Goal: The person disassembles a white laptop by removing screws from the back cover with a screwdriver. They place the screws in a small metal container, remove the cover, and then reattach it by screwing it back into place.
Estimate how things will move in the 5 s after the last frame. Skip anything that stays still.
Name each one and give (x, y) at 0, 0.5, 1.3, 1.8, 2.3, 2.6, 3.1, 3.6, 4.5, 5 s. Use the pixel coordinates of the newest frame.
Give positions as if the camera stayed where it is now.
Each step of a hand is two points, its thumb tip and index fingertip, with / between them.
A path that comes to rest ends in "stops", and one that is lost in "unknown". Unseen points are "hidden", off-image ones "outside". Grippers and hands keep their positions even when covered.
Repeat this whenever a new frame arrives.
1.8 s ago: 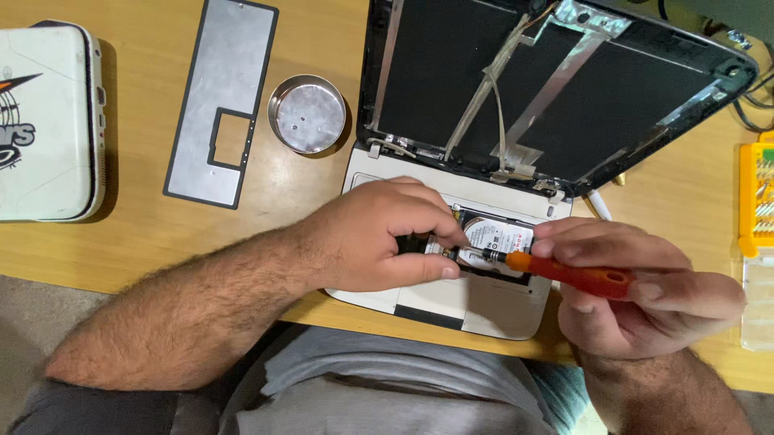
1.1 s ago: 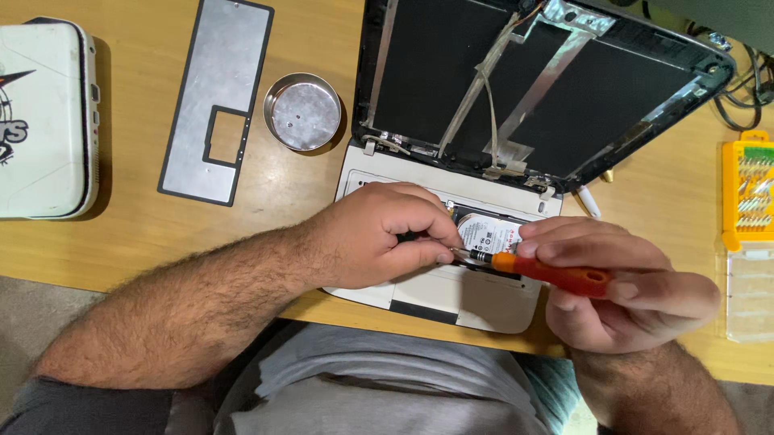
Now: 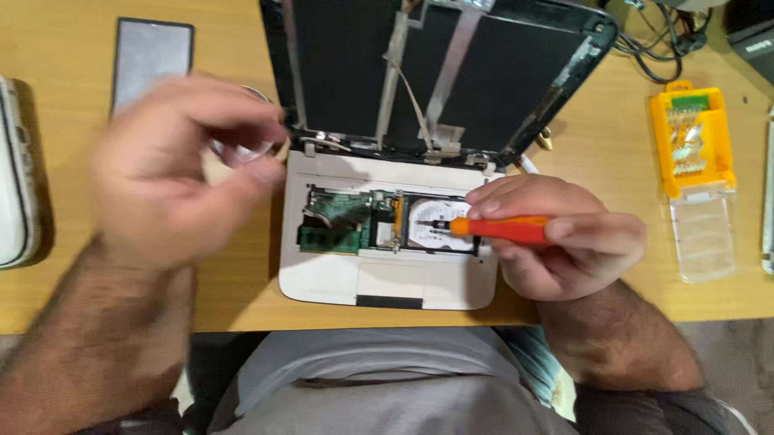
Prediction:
red and orange screwdriver: (490, 227) (428, 189) (290, 145) (276, 151) (272, 159) (271, 156) (242, 160) (248, 147) (248, 154) (332, 178)
left hand: (288, 163)/(279, 127) (274, 242)/(271, 226) (286, 241)/(272, 221) (288, 244)/(269, 227) (288, 242)/(271, 224) (286, 241)/(273, 222) (286, 240)/(270, 222) (287, 242)/(266, 222) (288, 242)/(267, 220) (312, 257)/(307, 236)
right hand: (503, 249)/(561, 233) (475, 228)/(509, 196) (342, 183)/(340, 145) (325, 192)/(315, 162) (319, 195)/(302, 168) (286, 197)/(302, 168) (279, 171)/(283, 175) (280, 188)/(287, 158) (276, 183)/(295, 163) (390, 195)/(384, 166)

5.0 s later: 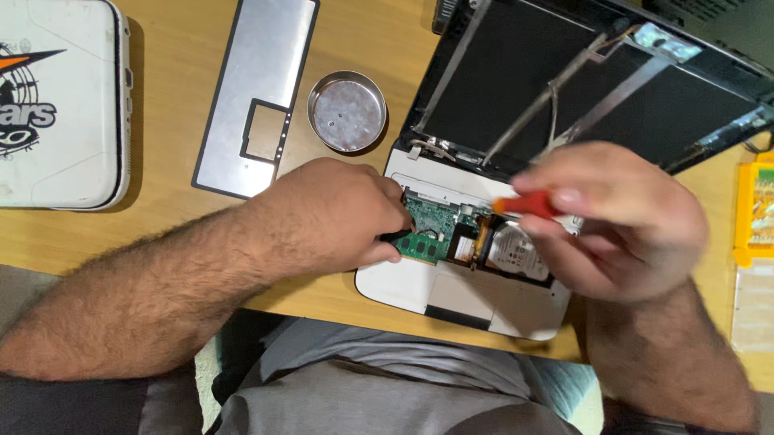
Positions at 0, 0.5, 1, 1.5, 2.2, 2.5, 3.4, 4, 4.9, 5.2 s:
red and orange screwdriver: (522, 205) (668, 274) (600, 288) (612, 289) stops
green RAM module: (414, 247) (408, 242) (488, 218) (429, 224) (421, 215) (425, 204) (460, 192) (482, 226) (440, 245) (433, 219)
left hand: (393, 258)/(388, 235) (398, 242)/(393, 241) (448, 221)/(444, 219) (445, 223)/(444, 216) (437, 216)/(434, 215) (436, 204)/(438, 202) (432, 197)/(436, 189) (453, 204)/(472, 165) (442, 226)/(455, 184) (399, 229)/(398, 198)
right hand: (521, 221)/(552, 198) (675, 269)/(727, 284) (592, 295)/(597, 297) outside outside outside outside (510, 260)/(504, 223) (468, 253)/(475, 257) (456, 228)/(475, 244)

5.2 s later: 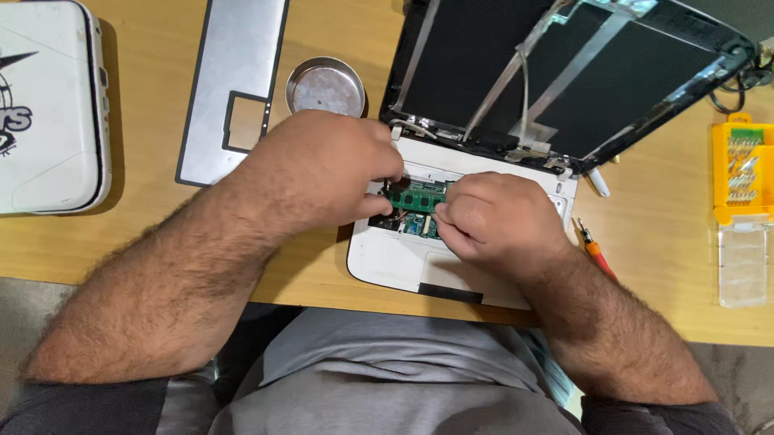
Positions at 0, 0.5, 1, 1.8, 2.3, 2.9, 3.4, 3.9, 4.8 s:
green RAM module: (417, 198) (419, 193) (443, 189) (428, 193) (422, 195) (426, 194) (429, 191) (425, 191) (421, 189)
left hand: (385, 212)/(382, 182) (391, 203)/(368, 188) (427, 210)/(463, 162) (397, 205)/(391, 193) (382, 198)/(374, 197) (388, 196)/(386, 191) (388, 185)/(391, 188) (390, 195)/(388, 191) (397, 192)/(392, 195)
right hand: (440, 205)/(460, 220) (441, 200)/(458, 218) (459, 209)/(456, 203) (449, 193)/(467, 223) (442, 199)/(464, 222) (443, 196)/(461, 215) (446, 197)/(460, 213) (445, 198)/(458, 214) (443, 207)/(442, 210)

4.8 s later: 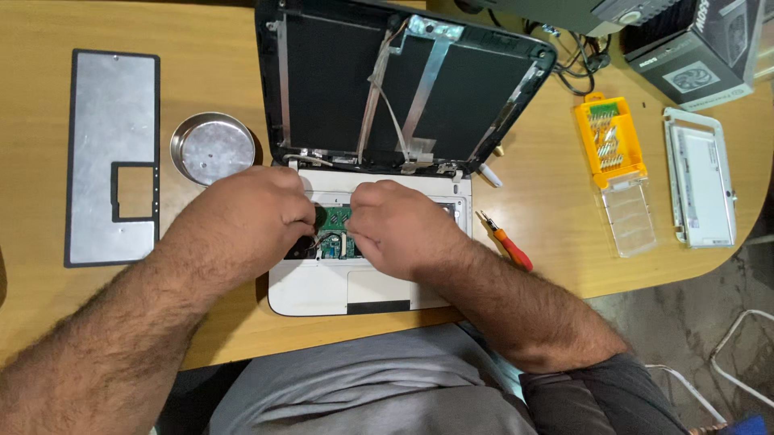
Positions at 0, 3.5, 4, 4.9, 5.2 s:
small round metal container: (213, 149) (213, 149) (213, 149) (204, 92) (208, 95)
left hand: (311, 226)/(308, 230) (297, 196)/(286, 200) (97, 149)/(71, 97) (224, 138)/(200, 46) (233, 133)/(195, 50)
right hand: (357, 231)/(358, 234) outside (539, 205)/(547, 176) (495, 262)/(505, 234) (516, 253)/(512, 229)

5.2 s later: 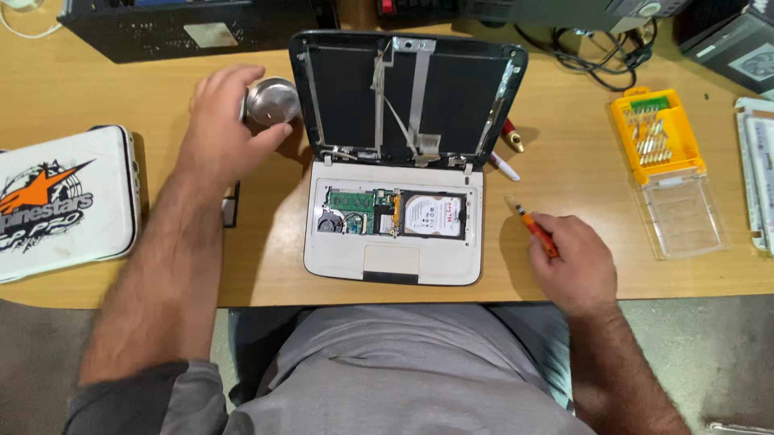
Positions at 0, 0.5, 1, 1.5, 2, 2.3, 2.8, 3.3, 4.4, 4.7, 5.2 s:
silver cover plate with black rim: (231, 193) (231, 193) (231, 193) (231, 193) (217, 149) (220, 154) (215, 153) (206, 179) (412, 210) (412, 212) (404, 213)
left hand: (284, 128)/(261, 72) (359, 259)/(352, 206) (370, 268)/(357, 206) (359, 276)/(342, 217) (248, 208)/(192, 160) (235, 191)/(186, 153) (232, 190)/(176, 143) (210, 233)/(164, 177) (362, 237)/(397, 198) (361, 238)/(390, 207) (353, 236)/(369, 212)
right hand: (538, 240)/(534, 217) (536, 237)/(543, 212) (537, 238)/(539, 216) (523, 253)/(527, 248) (455, 273)/(459, 247) (465, 273)/(471, 250) (458, 272)/(466, 234) (454, 282)/(460, 227) (474, 258)/(490, 241) (467, 257)/(478, 234) (462, 257)/(472, 233)

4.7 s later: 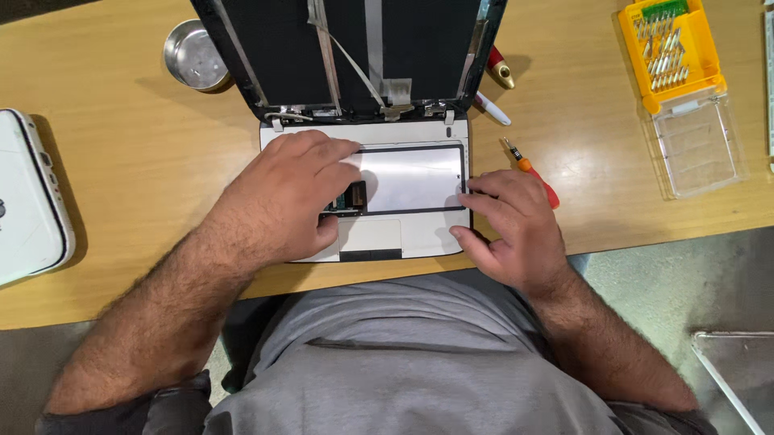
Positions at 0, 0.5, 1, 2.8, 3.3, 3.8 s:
silver cover plate with black rim: (382, 180) (374, 181) (368, 182) (355, 180) stops
left hand: (327, 218)/(355, 179) (317, 216)/(332, 186) (311, 209)/(311, 177) (429, 228)/(428, 192) (427, 234)/(422, 194) (424, 233)/(419, 196)
right hand: (450, 225)/(460, 199) (445, 226)/(454, 199) (450, 225)/(453, 205) (545, 101)/(550, 93) unknown

